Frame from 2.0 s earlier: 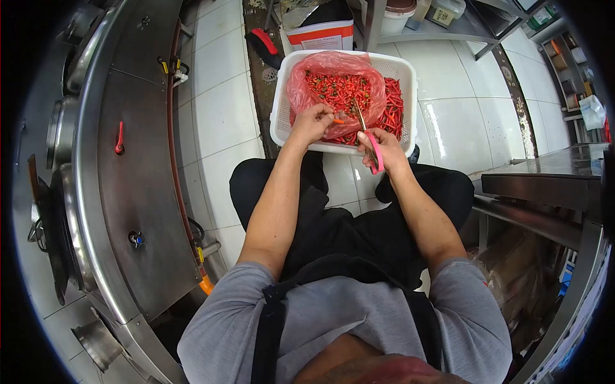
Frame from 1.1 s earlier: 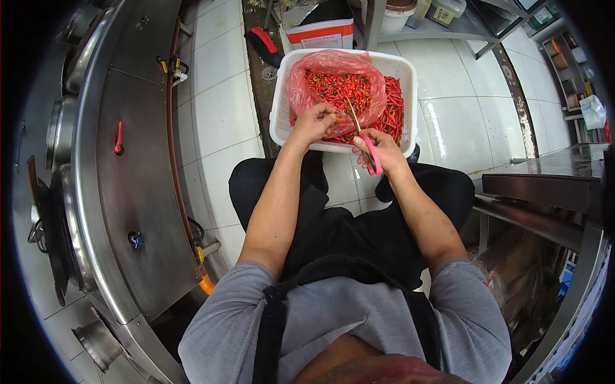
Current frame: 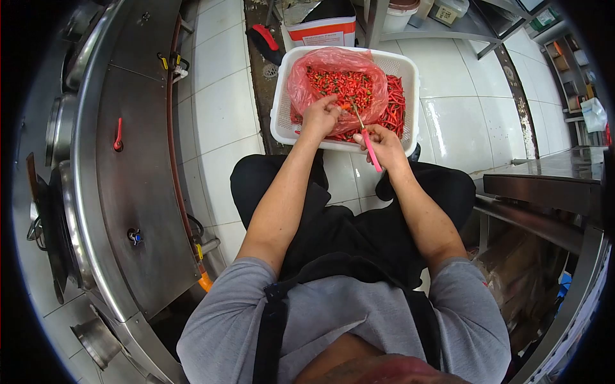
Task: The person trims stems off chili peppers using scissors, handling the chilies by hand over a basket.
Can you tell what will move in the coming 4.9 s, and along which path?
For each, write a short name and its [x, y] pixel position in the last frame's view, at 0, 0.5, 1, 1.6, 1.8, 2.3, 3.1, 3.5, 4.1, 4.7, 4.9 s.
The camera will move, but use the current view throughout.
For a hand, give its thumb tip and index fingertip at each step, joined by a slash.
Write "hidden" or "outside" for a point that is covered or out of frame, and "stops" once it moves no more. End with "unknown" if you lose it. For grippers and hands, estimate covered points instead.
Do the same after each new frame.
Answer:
pink-handled scissors: [365, 132] [368, 131] [368, 132] [366, 134] [365, 131] [367, 133] [368, 131] [365, 134] [365, 132] [436, 105] [453, 101]
small bunch of red chilies: [344, 107] [350, 117] [348, 115] [347, 113] [345, 114] [351, 118] [354, 122] [348, 118] [352, 122] hidden hidden
left hand: [339, 107]/[336, 100] [344, 104]/[346, 103] [345, 112]/[344, 110] [338, 115]/[337, 112] [339, 109]/[338, 108] [347, 115]/[346, 113] [353, 116]/[351, 113] [344, 113]/[343, 111] [351, 113]/[350, 111] [349, 106]/[345, 105] [372, 134]/[373, 129]
right hand: [354, 135]/[360, 131] [359, 129]/[360, 130] [358, 128]/[362, 135] [357, 133]/[361, 137] [356, 131]/[360, 132] [357, 129]/[360, 136] [359, 128]/[360, 130] [355, 134]/[360, 138] [356, 131]/[360, 134] [423, 98]/[431, 89] [441, 92]/[444, 85]

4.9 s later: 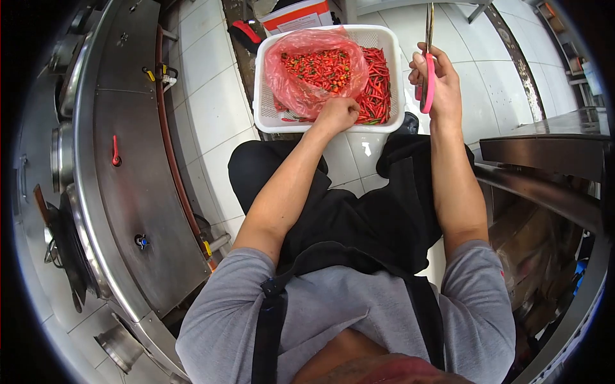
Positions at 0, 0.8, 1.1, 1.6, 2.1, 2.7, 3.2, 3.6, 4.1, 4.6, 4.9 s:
pink-handled scissors: [429, 61] [405, 69] [380, 82] [348, 104] [344, 107] [342, 109] [342, 109] [341, 110] [342, 109] [419, 74] [441, 75]
small bunch of red chilies: hidden hidden [343, 81] [323, 90] [314, 91] [319, 93] [325, 97] [321, 93] [324, 96] hidden hidden
left hand: [355, 110]/[356, 105] [365, 111]/[363, 107] [340, 83]/[341, 76] [320, 79]/[318, 78] [310, 81]/[308, 80] [317, 86]/[314, 84] [325, 92]/[323, 89] [317, 88]/[315, 86] [322, 90]/[320, 89] [328, 93]/[327, 88] [356, 77]/[354, 63]
right hand: [410, 52]/[416, 46] [386, 63]/[392, 60] [365, 75]/[366, 69] [331, 102]/[341, 105] [326, 108]/[336, 109] [325, 111]/[336, 112] [325, 110]/[337, 113] [324, 113]/[336, 114] [326, 111]/[339, 114] [406, 63]/[405, 67] [428, 63]/[426, 63]

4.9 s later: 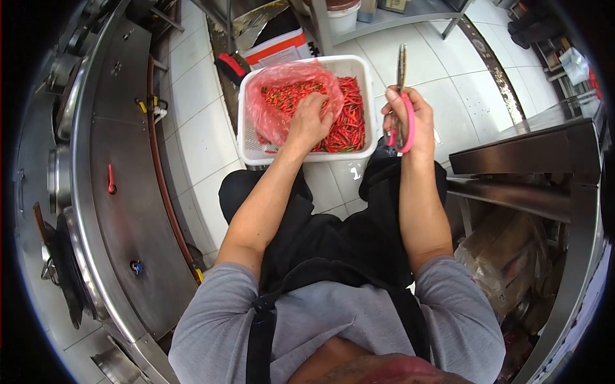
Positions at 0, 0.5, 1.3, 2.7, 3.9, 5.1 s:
pink-handled scissors: [402, 98] [391, 97] [388, 103] [319, 138] stops
left hand: [327, 108]/[325, 95] [350, 111]/[353, 95] [332, 140]/[341, 135] [291, 121]/[291, 123] [288, 118]/[284, 117] [297, 122]/[295, 120]
right hand: [388, 89]/[388, 89] [378, 89]/[377, 89] [376, 93]/[376, 97] [303, 142]/[313, 138] [295, 140]/[308, 141] [300, 141]/[314, 143]

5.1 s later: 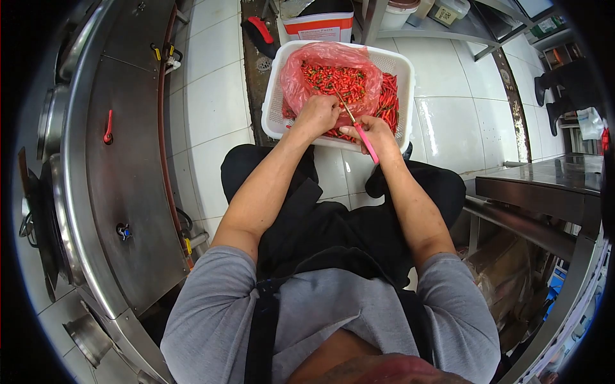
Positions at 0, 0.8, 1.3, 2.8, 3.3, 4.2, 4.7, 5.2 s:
pink-handled scissors: [357, 126] [388, 113] [391, 113] [379, 118] [359, 119] stops
left hand: [339, 106]/[336, 103] [333, 86]/[335, 78] [344, 131]/[338, 126] [342, 97]/[336, 96] [335, 105]/[334, 101] [335, 98]/[332, 95] [334, 97]/[331, 96] [339, 98]/[335, 97]
right hand: [342, 127]/[353, 132] [373, 106]/[375, 110] [378, 106]/[380, 107] [365, 113]/[369, 113] [345, 118]/[353, 119] [344, 126]/[353, 126] [344, 125]/[352, 128] [345, 125]/[356, 131]

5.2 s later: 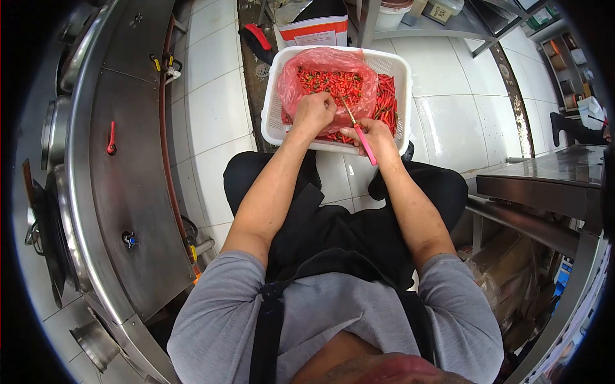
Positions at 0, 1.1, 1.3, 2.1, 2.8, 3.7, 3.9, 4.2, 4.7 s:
pink-handled scissors: [357, 127] [391, 116] [389, 117] [352, 124] [353, 126] [351, 128] [352, 128] [387, 111] [395, 115]
small bunch of red chilies: hidden hidden [359, 114] [326, 109] [328, 109] [337, 112] [334, 110] hidden hidden
left hand: [336, 102]/[332, 102] [358, 138]/[353, 134] [359, 115]/[356, 110] [322, 100]/[318, 106] [326, 101]/[324, 107] [336, 110]/[332, 110] [333, 107]/[329, 106] [329, 95]/[326, 95] [363, 140]/[357, 133]
right hand: [343, 129]/[353, 134] [379, 110]/[381, 115] [375, 110]/[378, 103] [336, 127]/[344, 129] [339, 128]/[348, 133] [336, 131]/[344, 133] [338, 131]/[348, 134] [373, 106]/[374, 112] [381, 109]/[382, 114]

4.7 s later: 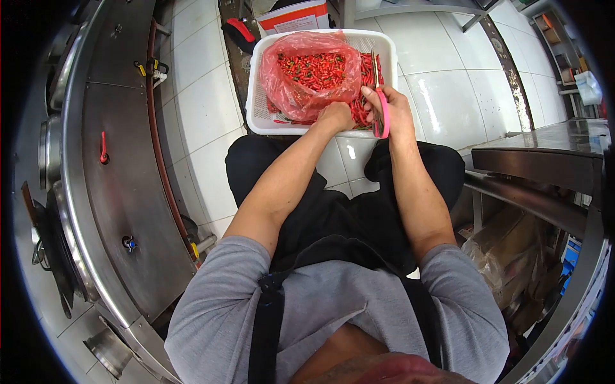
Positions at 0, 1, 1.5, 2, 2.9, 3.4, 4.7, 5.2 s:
pink-handled scissors: [379, 92] [338, 105] [338, 107] [338, 108] [338, 113] [418, 86] [410, 126] [412, 125]
left hand: [351, 121]/[344, 114] [317, 95]/[313, 94] [319, 93]/[317, 92] [310, 85]/[307, 84] [318, 92]/[316, 93] [336, 84]/[335, 84] [358, 104]/[353, 98] [349, 97]/[350, 92]
right hand: [362, 87]/[366, 92] [322, 110]/[333, 109] [322, 111]/[332, 111] [322, 111]/[334, 115] [324, 117]/[340, 119] [401, 79]/[402, 78] [403, 116]/[419, 108] [406, 119]/[420, 112]

